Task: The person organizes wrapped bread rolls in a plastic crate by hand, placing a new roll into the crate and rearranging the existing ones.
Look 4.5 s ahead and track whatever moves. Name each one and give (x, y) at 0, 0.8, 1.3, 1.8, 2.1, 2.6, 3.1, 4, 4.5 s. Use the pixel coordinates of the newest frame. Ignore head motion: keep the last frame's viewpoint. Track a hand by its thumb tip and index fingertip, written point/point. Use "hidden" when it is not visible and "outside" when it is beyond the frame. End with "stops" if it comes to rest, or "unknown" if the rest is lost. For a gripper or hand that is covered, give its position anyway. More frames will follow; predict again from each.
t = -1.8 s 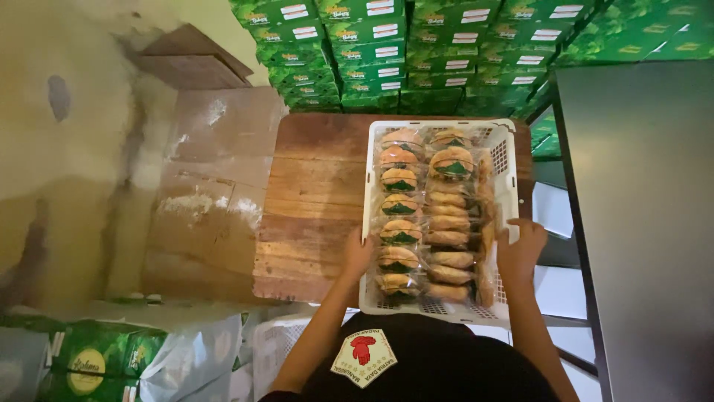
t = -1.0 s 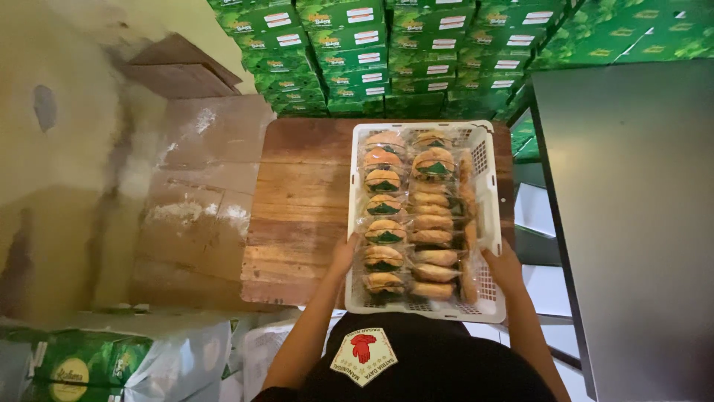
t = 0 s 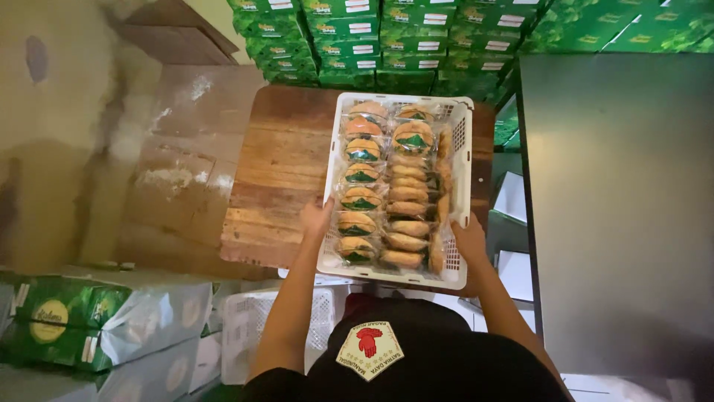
left hand: (334, 198)/(323, 199) (331, 196)/(319, 211) (331, 197)/(322, 210) (332, 193)/(322, 209) (333, 194)/(322, 208) (333, 194)/(326, 207) (330, 195)/(326, 205) (333, 194)/(327, 204) (391, 178)/(388, 149)
right hand: (451, 221)/(463, 211) (431, 192)/(441, 180) (413, 152)/(414, 116) (412, 149)/(416, 116) (413, 152)/(414, 119) (410, 147)/(414, 126) (436, 116)/(440, 104) (419, 126)/(437, 116) (434, 157)/(445, 139)

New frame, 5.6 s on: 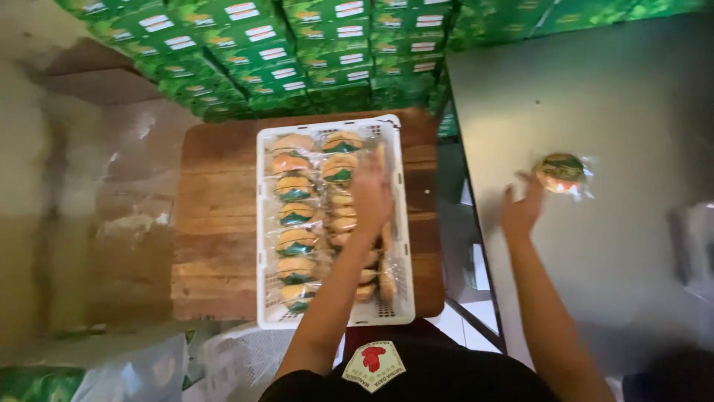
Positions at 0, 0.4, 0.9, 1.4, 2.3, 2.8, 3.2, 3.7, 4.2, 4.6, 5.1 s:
wrapped bread roll with green label: (561, 173) (550, 184) (519, 193) (421, 168) (345, 182) (336, 180) (347, 185) (340, 187) stops
left hand: (383, 178)/(376, 153) (519, 222)/(513, 187) (506, 190)/(495, 187) (413, 177)/(399, 167) (345, 203)/(325, 185) (332, 208)/(323, 182) (273, 219)/(256, 197) (262, 225)/(253, 203) stops
right hand: (508, 187)/(520, 175) (561, 189)/(582, 191) (519, 204)/(539, 204) (422, 183)/(449, 161) (348, 201)/(365, 172) (334, 166)/(339, 148) (331, 168)/(334, 148) (303, 221)/(317, 207) (292, 250)/(308, 232) (312, 269)/(329, 259) (318, 268)/(328, 263)

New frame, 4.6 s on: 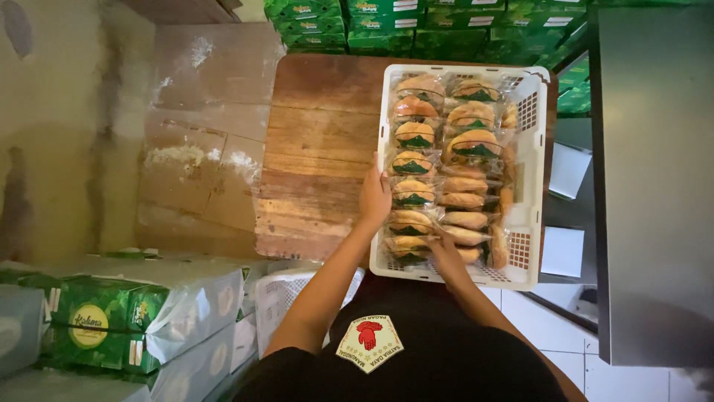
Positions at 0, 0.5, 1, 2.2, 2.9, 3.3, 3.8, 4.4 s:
left hand: (383, 175)/(376, 153) (384, 175)/(376, 154) (386, 177)/(378, 155) (382, 176)/(374, 172) (385, 174)/(376, 173) (384, 178)/(374, 175) (388, 172)/(377, 168) (386, 173)/(378, 169)
right hand: (424, 232)/(433, 225) (426, 232)/(429, 228) (482, 204)/(508, 188) (514, 174)/(523, 152) (526, 182)/(547, 152) (535, 106)/(561, 73) (538, 89)/(546, 71) (536, 127)/(559, 94)

